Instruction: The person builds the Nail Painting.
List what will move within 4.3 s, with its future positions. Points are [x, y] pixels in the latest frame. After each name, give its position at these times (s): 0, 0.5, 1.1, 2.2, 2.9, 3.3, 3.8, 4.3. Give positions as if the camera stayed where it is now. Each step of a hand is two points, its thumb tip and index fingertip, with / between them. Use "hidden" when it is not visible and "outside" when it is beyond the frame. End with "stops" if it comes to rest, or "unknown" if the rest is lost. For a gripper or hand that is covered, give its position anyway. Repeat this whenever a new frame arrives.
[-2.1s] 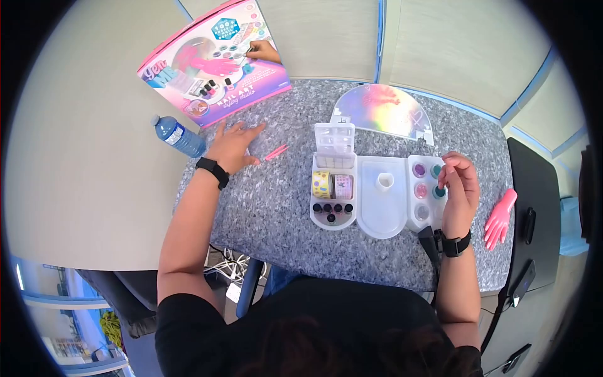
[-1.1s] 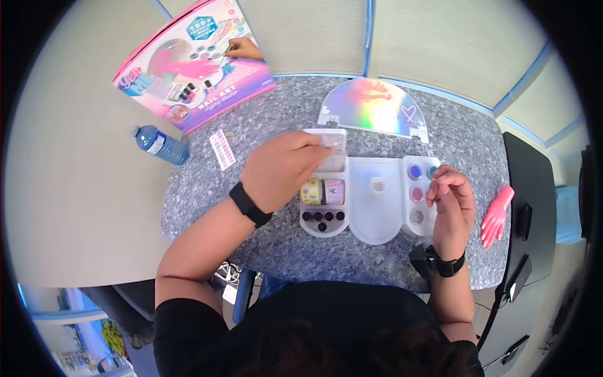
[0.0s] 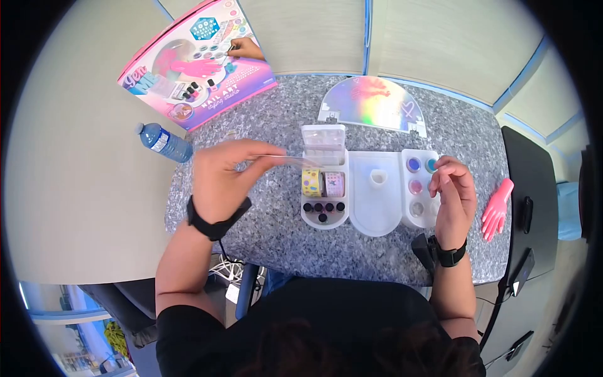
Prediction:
pink patterned nail sticker sheet: [294, 161] [316, 157] [322, 158] stops
pink tweezers: hidden hidden [249, 135] [325, 197] [396, 205] [392, 212] [390, 208] [398, 202]
left hand: [273, 157]/[274, 146] [301, 159]/[302, 146] [248, 140]/[242, 137] [321, 202]/[325, 187] [356, 203]/[348, 154] [351, 208]/[357, 197] [360, 207]/[370, 182] [355, 201]/[358, 192]
right hand: [443, 174]/[441, 170] [444, 174]/[441, 170] [441, 174]/[439, 169] [369, 209]/[363, 198] [401, 203]/[398, 192] [385, 222]/[399, 210] [379, 214]/[389, 201] [390, 204]/[398, 190]

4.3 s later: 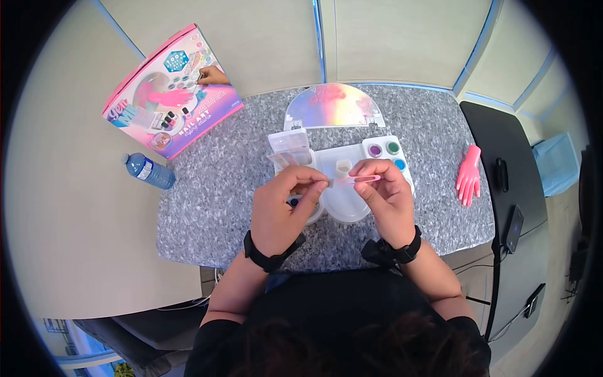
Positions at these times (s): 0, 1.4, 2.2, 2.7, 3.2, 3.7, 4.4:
pink tweezers: [361, 179] [347, 184] [307, 158] [315, 154] stops
pink practice hand: [468, 175] [468, 175] [468, 175] [468, 175] [469, 170] [383, 170] [342, 168]
left hand: [322, 185]/[322, 177] [329, 194]/[329, 184] [235, 131]/[251, 130] [229, 135]/[256, 135] [228, 140]/[264, 139] [225, 141]/[260, 138] [231, 140]/[264, 141]
right hand: [353, 182]/[358, 168] [349, 186]/[357, 171] [316, 156]/[317, 153] [414, 145]/[423, 128] [461, 185]/[474, 159] [413, 177]/[376, 151] [336, 200]/[349, 161]

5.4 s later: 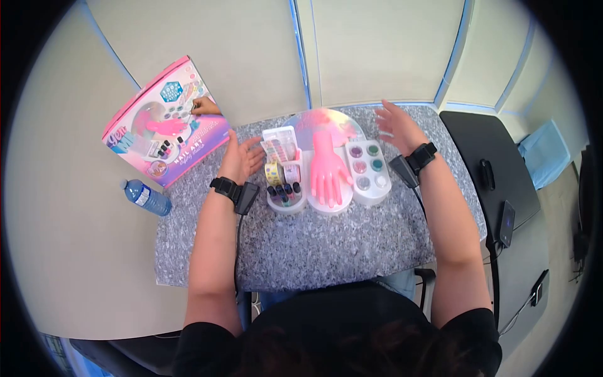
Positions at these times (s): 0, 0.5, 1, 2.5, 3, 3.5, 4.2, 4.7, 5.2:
holographic semicircular backdrop: [320, 126] [318, 129] [313, 124] [321, 129] [323, 127] [315, 109] stops
white nail studio base with supplies: [329, 179] [329, 179] [329, 179] [329, 179] [329, 179] [317, 157] stops
left hand: [227, 125]/[258, 135] [263, 138]/[270, 140] [266, 143]/[272, 139] [264, 153]/[270, 146] [235, 155]/[247, 162] [229, 150]/[252, 146] [218, 164]/[230, 155] [247, 163]/[248, 154] [223, 161]/[232, 156]
right hand: [384, 98]/[379, 106] [386, 114]/[372, 127] [380, 119]/[370, 122] [369, 123]/[365, 123] [396, 138]/[387, 139] [393, 128]/[381, 127] [390, 140]/[383, 136] [386, 150]/[376, 139] [388, 142]/[384, 135]

